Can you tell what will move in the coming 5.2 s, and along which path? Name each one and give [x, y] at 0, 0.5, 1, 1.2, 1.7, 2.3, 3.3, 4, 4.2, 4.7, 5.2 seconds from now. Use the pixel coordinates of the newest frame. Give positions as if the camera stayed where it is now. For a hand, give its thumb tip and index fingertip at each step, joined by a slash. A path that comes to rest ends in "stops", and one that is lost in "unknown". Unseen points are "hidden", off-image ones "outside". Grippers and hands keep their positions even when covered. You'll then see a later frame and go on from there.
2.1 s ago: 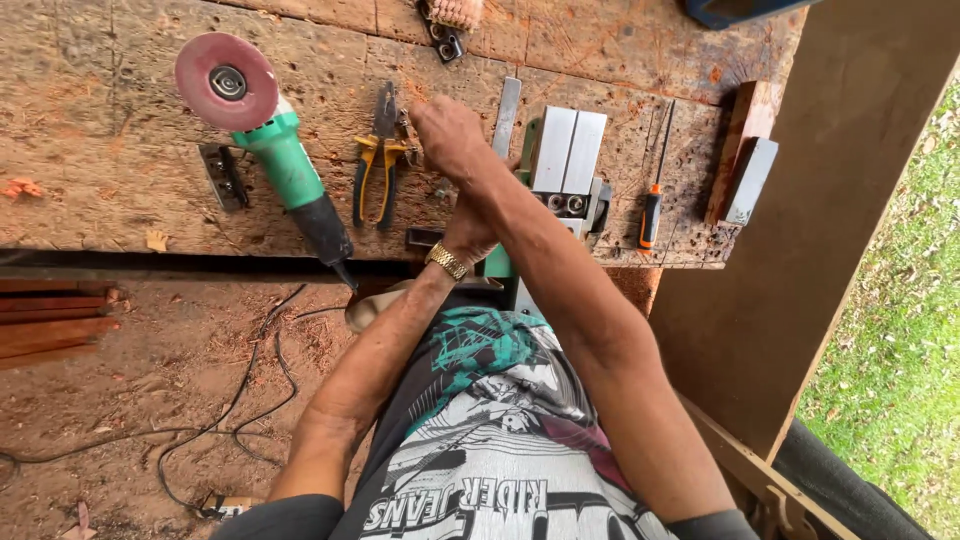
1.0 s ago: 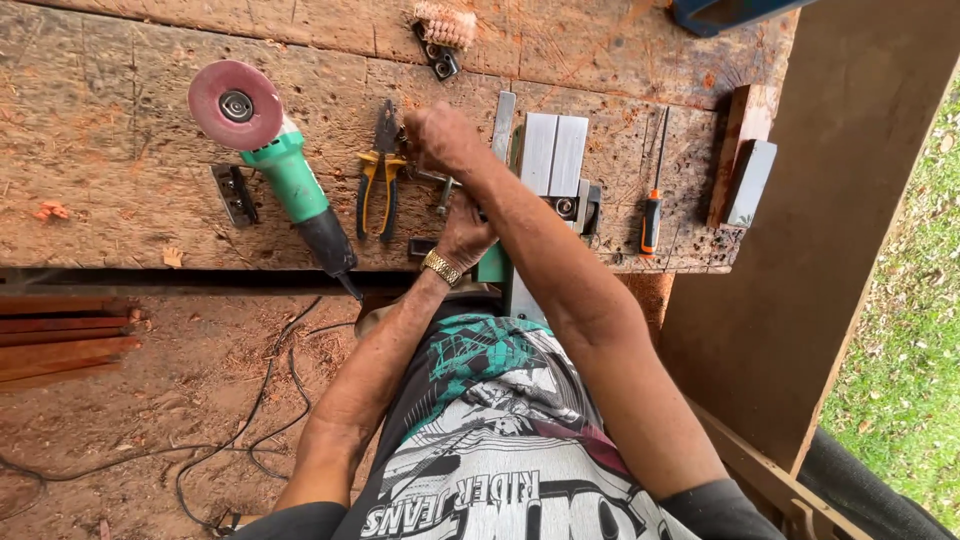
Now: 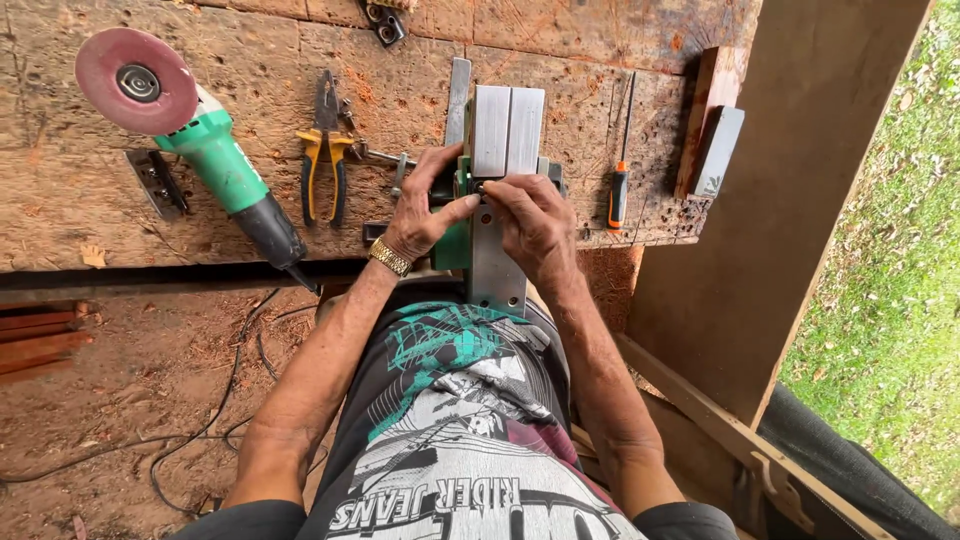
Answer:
green and silver electric planer: [495, 189] [496, 191] [499, 191] [498, 188] [501, 190] [501, 183] [527, 197] [524, 189] stops
small metal bolt: [482, 189] [480, 189] [492, 193] hidden hidden hidden hidden [514, 183] stops
left hand: [475, 203]/[462, 144] [477, 209]/[466, 141] [481, 216]/[471, 140] [482, 210]/[474, 140] [484, 210]/[476, 141] [479, 205]/[475, 148] [500, 212]/[499, 158] [500, 199]/[493, 138] [497, 201]/[487, 144] [500, 183]/[488, 133] [497, 181]/[486, 132]
right hand: [494, 197]/[492, 185] [496, 207]/[482, 189] [468, 203]/[511, 208] [486, 208]/[491, 177] [490, 206]/[501, 185] [492, 195]/[499, 186] [505, 189]/[525, 200] [582, 179]/[598, 175] [579, 183]/[582, 152] [568, 179]/[575, 144] [556, 188]/[575, 153]

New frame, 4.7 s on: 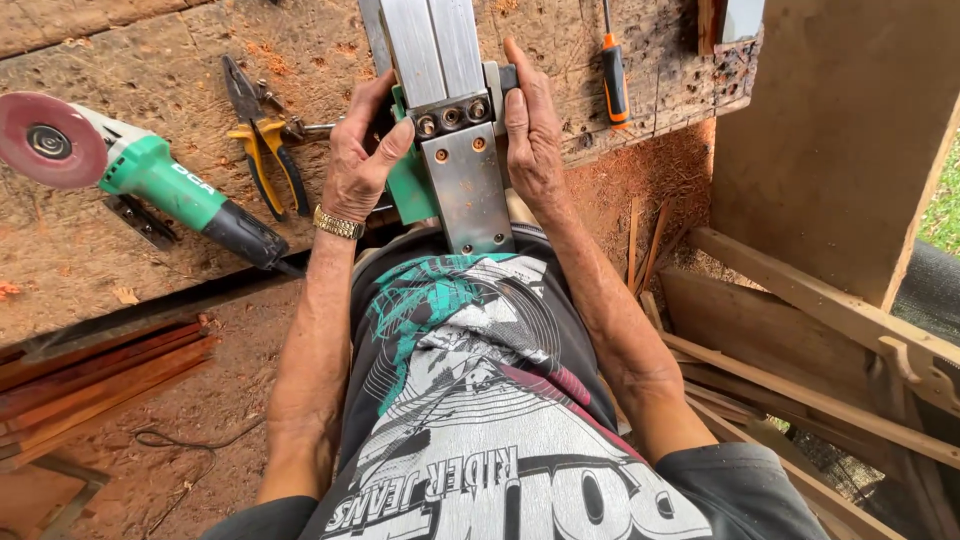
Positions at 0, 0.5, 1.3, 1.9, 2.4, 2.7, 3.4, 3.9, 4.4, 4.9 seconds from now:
right hand: [515, 94]/[513, 45] [497, 111]/[509, 57] [498, 110]/[516, 61] [431, 139]/[428, 128] [424, 151]/[422, 129] [429, 141]/[423, 122] [429, 139]/[439, 126] [432, 139]/[436, 123] [435, 139]/[431, 128] [432, 141]/[428, 124]

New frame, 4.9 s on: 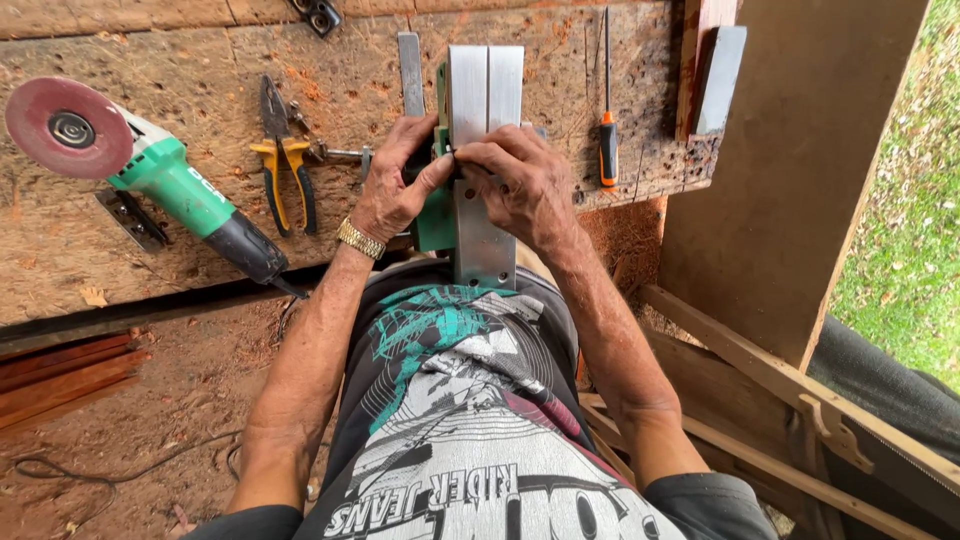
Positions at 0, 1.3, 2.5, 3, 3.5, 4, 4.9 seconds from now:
right hand: [465, 169]/[466, 154] [462, 170]/[467, 153] [510, 172]/[500, 151] [506, 165]/[503, 151] [500, 168]/[511, 158] stops

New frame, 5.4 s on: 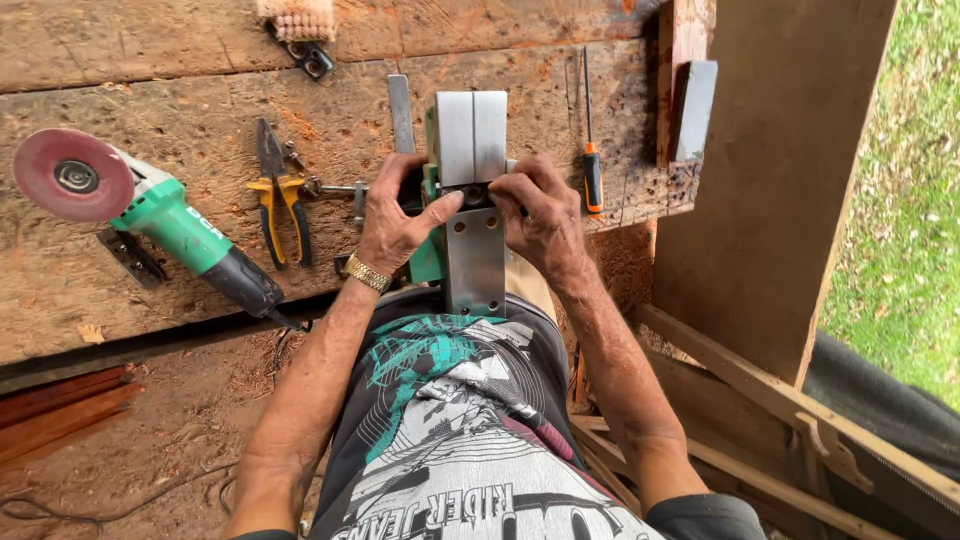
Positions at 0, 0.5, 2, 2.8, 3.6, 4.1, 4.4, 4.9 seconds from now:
right hand: [495, 193]/[498, 184] [311, 112]/[300, 121] [474, 199]/[479, 193] [490, 221]/[469, 199] [455, 227]/[497, 193] [480, 208]/[479, 194] [470, 197]/[493, 206] [467, 196]/[494, 201]

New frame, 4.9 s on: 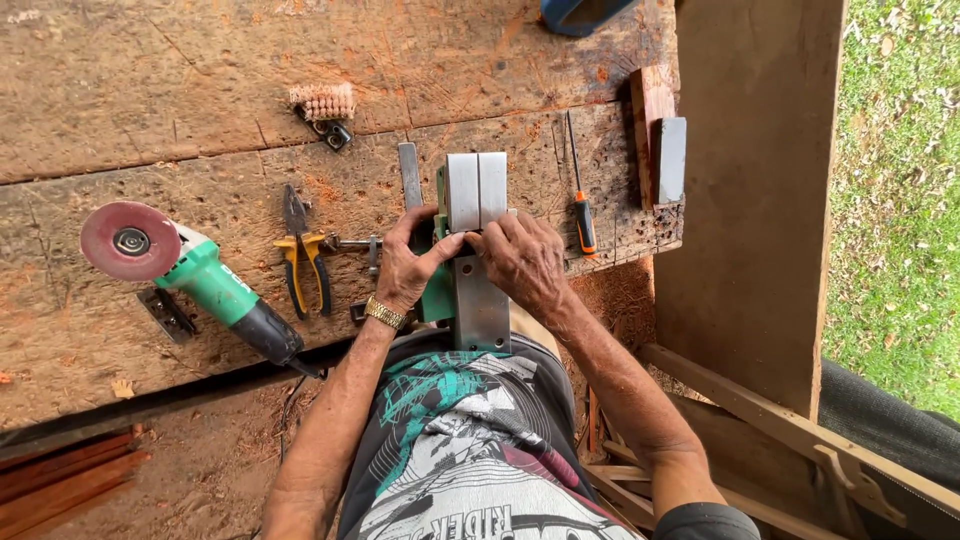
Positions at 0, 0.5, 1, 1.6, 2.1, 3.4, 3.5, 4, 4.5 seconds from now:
right hand: [471, 240]/[495, 244] [469, 243]/[498, 247] [480, 251]/[488, 241] [477, 244]/[495, 248] [489, 254]/[491, 240] [480, 241]/[493, 234] stops

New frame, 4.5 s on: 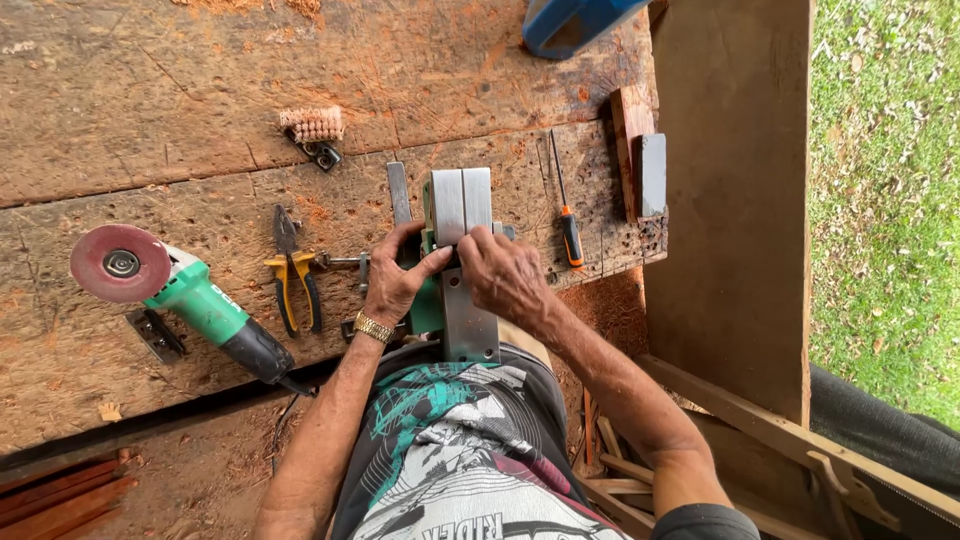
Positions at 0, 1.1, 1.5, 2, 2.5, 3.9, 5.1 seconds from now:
right hand: [469, 260]/[473, 253] [463, 258]/[468, 247] [460, 260]/[467, 250] [460, 255]/[473, 249] [461, 256]/[466, 250] [472, 245]/[473, 241] [328, 261]/[332, 257]

